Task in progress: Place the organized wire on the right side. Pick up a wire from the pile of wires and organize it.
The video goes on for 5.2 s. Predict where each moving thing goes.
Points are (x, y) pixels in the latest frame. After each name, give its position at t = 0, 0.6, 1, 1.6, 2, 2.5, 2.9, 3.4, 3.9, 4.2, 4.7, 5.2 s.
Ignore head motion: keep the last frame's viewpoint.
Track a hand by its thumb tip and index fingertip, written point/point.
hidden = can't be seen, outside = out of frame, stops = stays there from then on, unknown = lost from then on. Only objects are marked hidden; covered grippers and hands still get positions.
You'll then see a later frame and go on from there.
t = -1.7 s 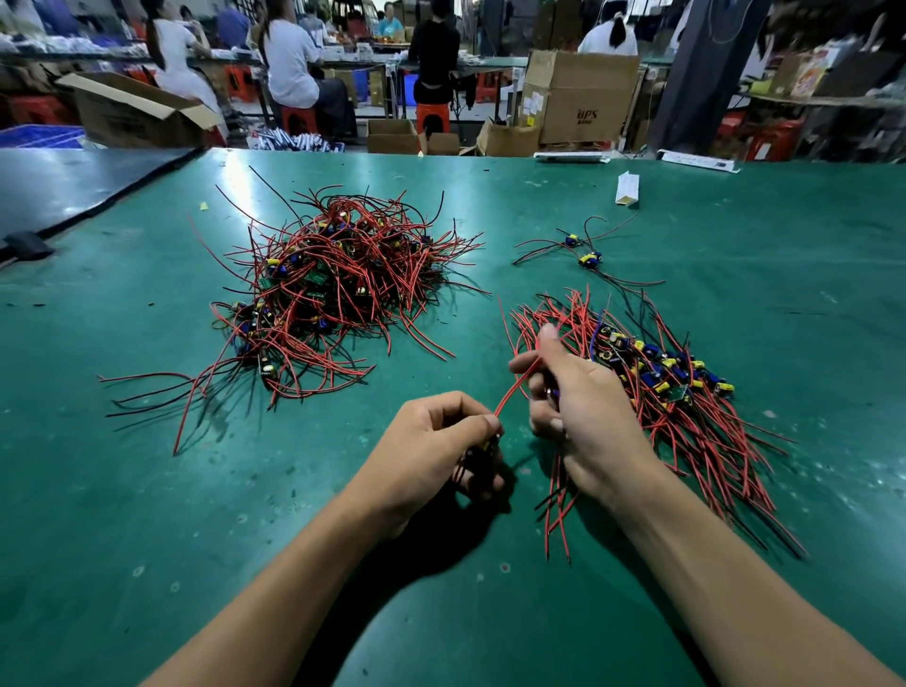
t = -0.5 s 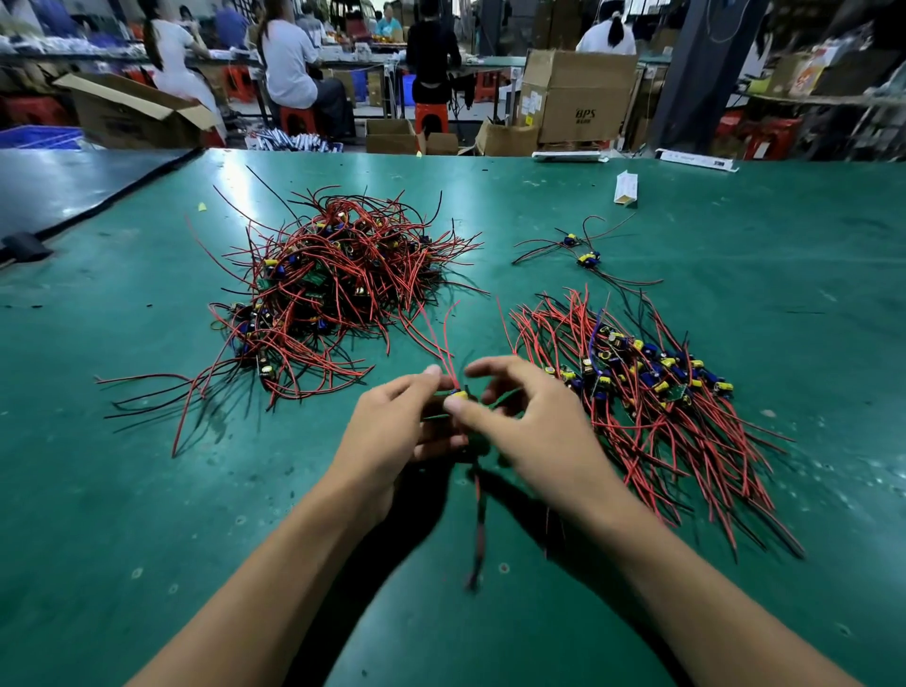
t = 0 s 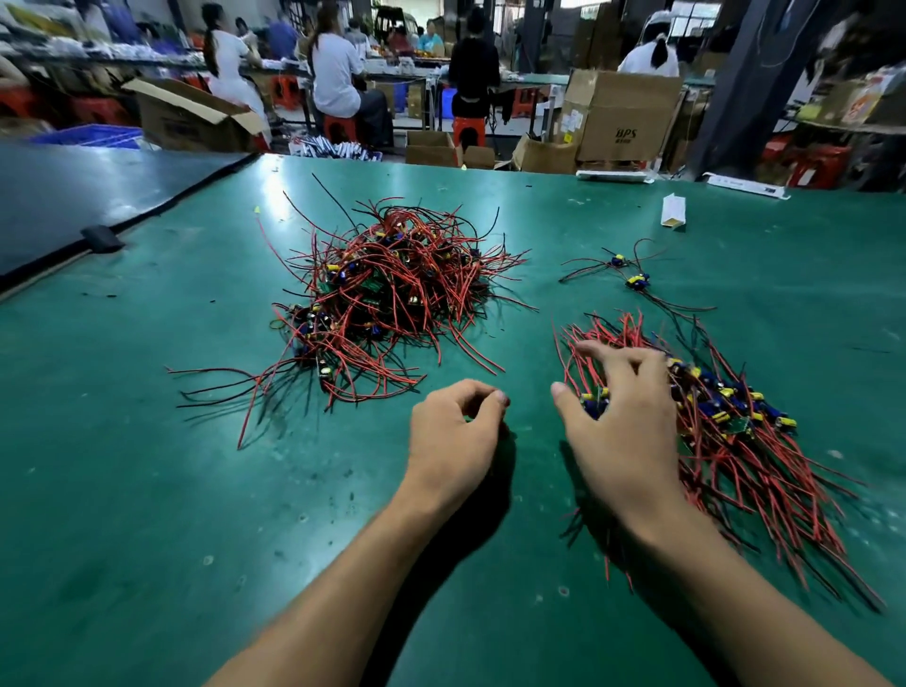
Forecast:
red-wired small circuit board: hidden (433, 332) (454, 391) (527, 432) (543, 432) (537, 463) (540, 471) (523, 490) (521, 490) (511, 464) (502, 402) (536, 398)
left hand: (498, 392)/(507, 403) (453, 372)/(461, 387) (462, 366)/(458, 381) (523, 449)/(553, 436) (541, 432)/(562, 433) (549, 438)/(557, 446) (552, 435)/(564, 445) (559, 436)/(568, 448) (555, 436)/(569, 446) (523, 400)/(532, 410) (471, 360)/(475, 363) (519, 375)/(548, 408)
right hand: (556, 386)/(577, 347) (465, 361)/(477, 370) (483, 428)/(499, 445) (527, 405)/(517, 403) (546, 387)/(547, 402) (569, 374)/(589, 390) (578, 361)/(562, 389) (588, 358)/(578, 381) (605, 356)/(607, 382) (612, 336)/(550, 366) (500, 430)/(528, 444) (552, 401)/(565, 427)

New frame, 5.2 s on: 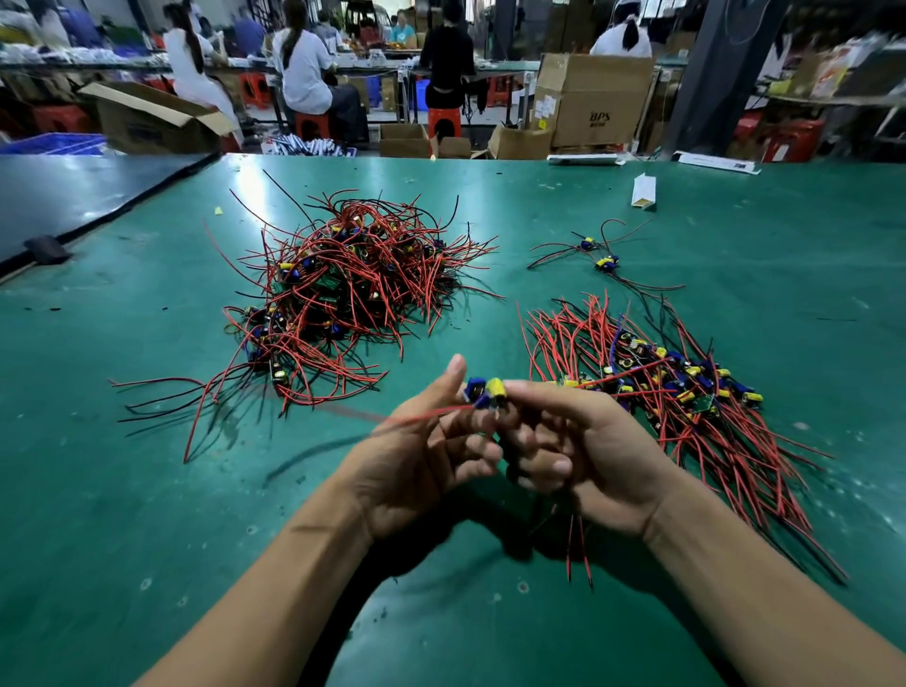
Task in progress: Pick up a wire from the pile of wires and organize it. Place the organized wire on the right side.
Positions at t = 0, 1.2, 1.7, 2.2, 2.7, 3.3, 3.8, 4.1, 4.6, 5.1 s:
red-wired small circuit board: (486, 391) (509, 466) (489, 459) (495, 453) (458, 406) (480, 408) (565, 389) hidden hidden hidden
red-wired small circuit board: (280, 375) (280, 375) (280, 375) (280, 375) (280, 375) (280, 375) (280, 375) (278, 379) (366, 432) (487, 379)
left hand: (469, 369)/(500, 401) (526, 448)/(529, 455) (514, 436)/(515, 447) (508, 420)/(515, 432) (417, 342)/(484, 378) (396, 333)/(492, 357) (430, 383)/(436, 381) (379, 395)/(374, 373) (475, 412)/(484, 393) (511, 406)/(510, 404)
right hand: (499, 394)/(515, 420) (554, 343)/(540, 381) (527, 361)/(511, 387) (596, 316)/(551, 356) (591, 311)/(541, 350) (472, 415)/(481, 390) (559, 377)/(543, 354) (496, 416)/(488, 404) (494, 441)/(494, 430) (528, 360)/(516, 366)

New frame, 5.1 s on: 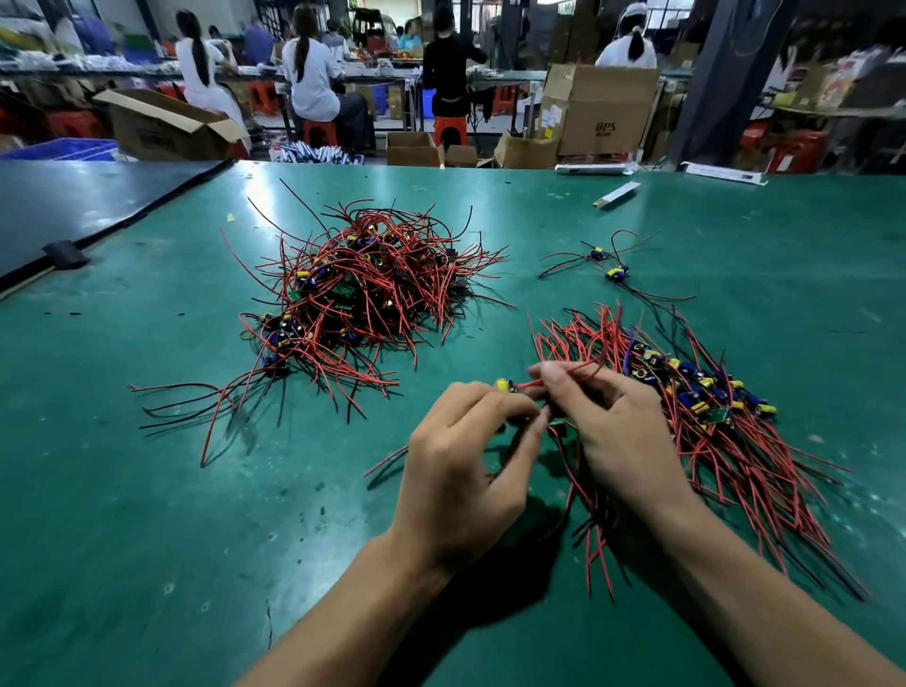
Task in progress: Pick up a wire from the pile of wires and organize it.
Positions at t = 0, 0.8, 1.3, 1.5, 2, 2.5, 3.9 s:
red-wired small circuit board: (510, 390) (531, 447) (513, 459) (509, 462) (516, 469) (512, 474) (488, 395)
left hand: (531, 416)/(529, 414) (529, 428)/(519, 412) (525, 436)/(534, 436) (523, 425)/(526, 439) (533, 429)/(532, 440) (528, 437)/(528, 450) (472, 370)/(471, 383)
right hand: (546, 370)/(534, 375) (525, 396)/(516, 398) (524, 385)/(518, 413) (507, 407)/(506, 419) (564, 356)/(548, 384) (521, 394)/(516, 419) (482, 437)/(499, 433)

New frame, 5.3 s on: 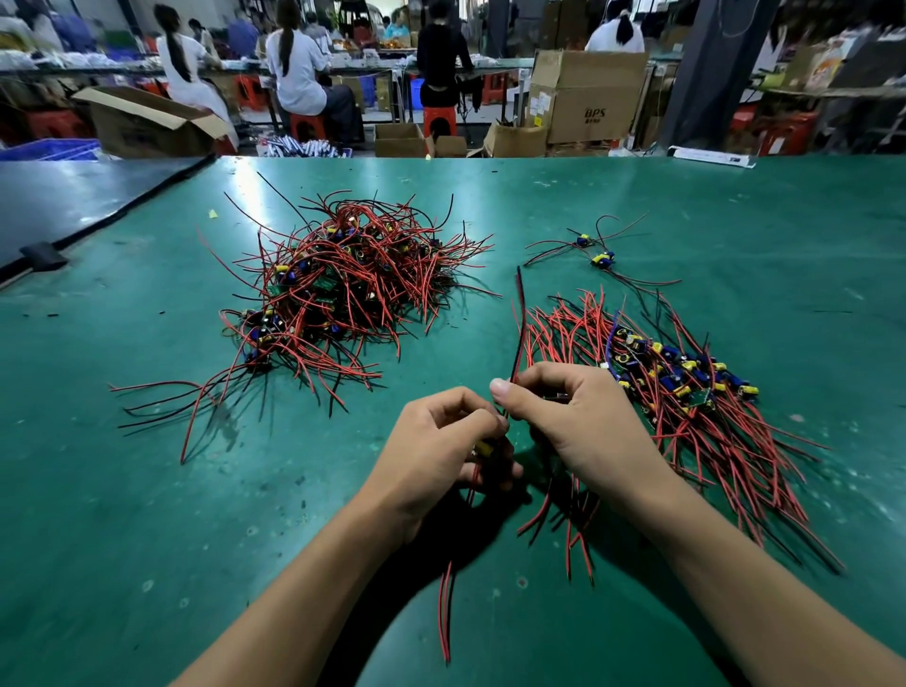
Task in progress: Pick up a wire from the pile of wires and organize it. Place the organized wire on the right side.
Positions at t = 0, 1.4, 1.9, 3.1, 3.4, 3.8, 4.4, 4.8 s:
red-wired small circuit board: hidden hidden hidden hidden hidden hidden (321, 355) (370, 377)
left hand: (502, 422)/(500, 428) (502, 424)/(501, 431) (488, 396)/(499, 416) (413, 362)/(419, 382) (334, 362)/(359, 381) (285, 356)/(326, 363) (353, 353)/(374, 397) (331, 380)/(284, 340)
right hand: (493, 382)/(510, 412) (561, 320)/(536, 359) (625, 300)/(555, 337) (461, 421)/(466, 406) (427, 407)/(438, 413) (274, 379)/(295, 371) (411, 392)/(413, 397) (463, 402)/(470, 411)

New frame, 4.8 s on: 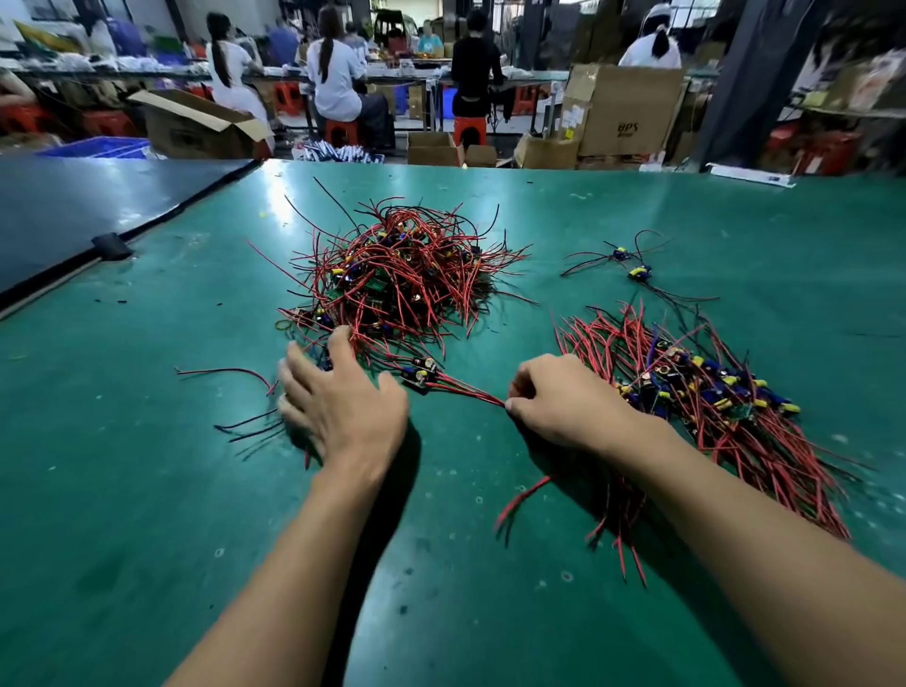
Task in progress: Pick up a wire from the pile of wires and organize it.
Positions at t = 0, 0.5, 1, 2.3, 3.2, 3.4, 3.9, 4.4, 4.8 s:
red-wired small circuit board: hidden (443, 382) hidden hidden (481, 408) (495, 355) (492, 414) (520, 439) (522, 452)
red-wired small circuit board: (420, 373) (452, 365) (441, 362) (425, 360) (430, 361) stops
left hand: (383, 373)/(342, 334) (451, 391)/(426, 350) (458, 389)/(449, 360) (448, 390)/(454, 371) (454, 391)/(464, 375) (468, 360)/(463, 386) (507, 390)/(504, 389) (541, 420)/(547, 420) (539, 420)/(548, 430)
right hand: (506, 401)/(513, 410) (535, 414)/(535, 407) (523, 412)/(524, 379) (529, 418)/(533, 389) (538, 425)/(543, 431) (555, 387)/(557, 401) (534, 382)/(537, 414) (544, 395)/(533, 399) (533, 396)/(538, 407)

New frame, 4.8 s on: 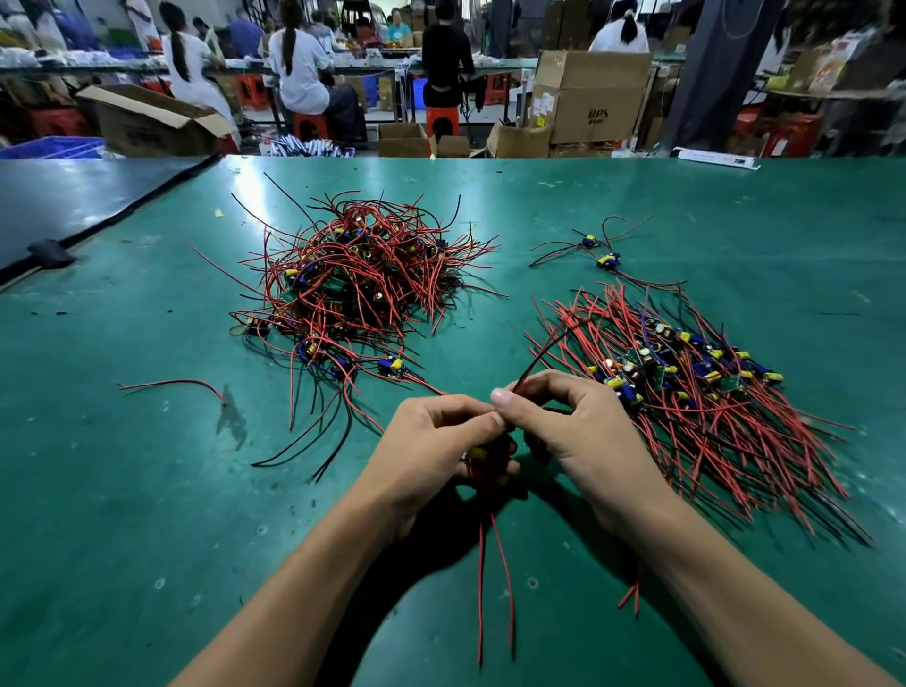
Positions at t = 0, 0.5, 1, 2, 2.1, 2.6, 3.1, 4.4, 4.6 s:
red-wired small circuit board: (484, 456) (482, 456) (478, 464) (462, 455) (461, 440) (465, 377) (480, 409) (502, 470) (507, 478)
left hand: (501, 422)/(510, 431) (512, 425)/(506, 441) (506, 421)/(516, 436) (502, 418)/(508, 430) (481, 389)/(488, 400) (454, 351)/(455, 358) (493, 369)/(515, 413) (523, 437)/(527, 450) (531, 449)/(532, 461)
right hand: (493, 397)/(499, 408) (535, 354)/(523, 381) (496, 383)/(482, 408) (574, 335)/(520, 371) (559, 340)/(512, 374) (499, 371)/(496, 421) (503, 382)/(519, 422) (525, 366)/(506, 398) (572, 343)/(548, 380)

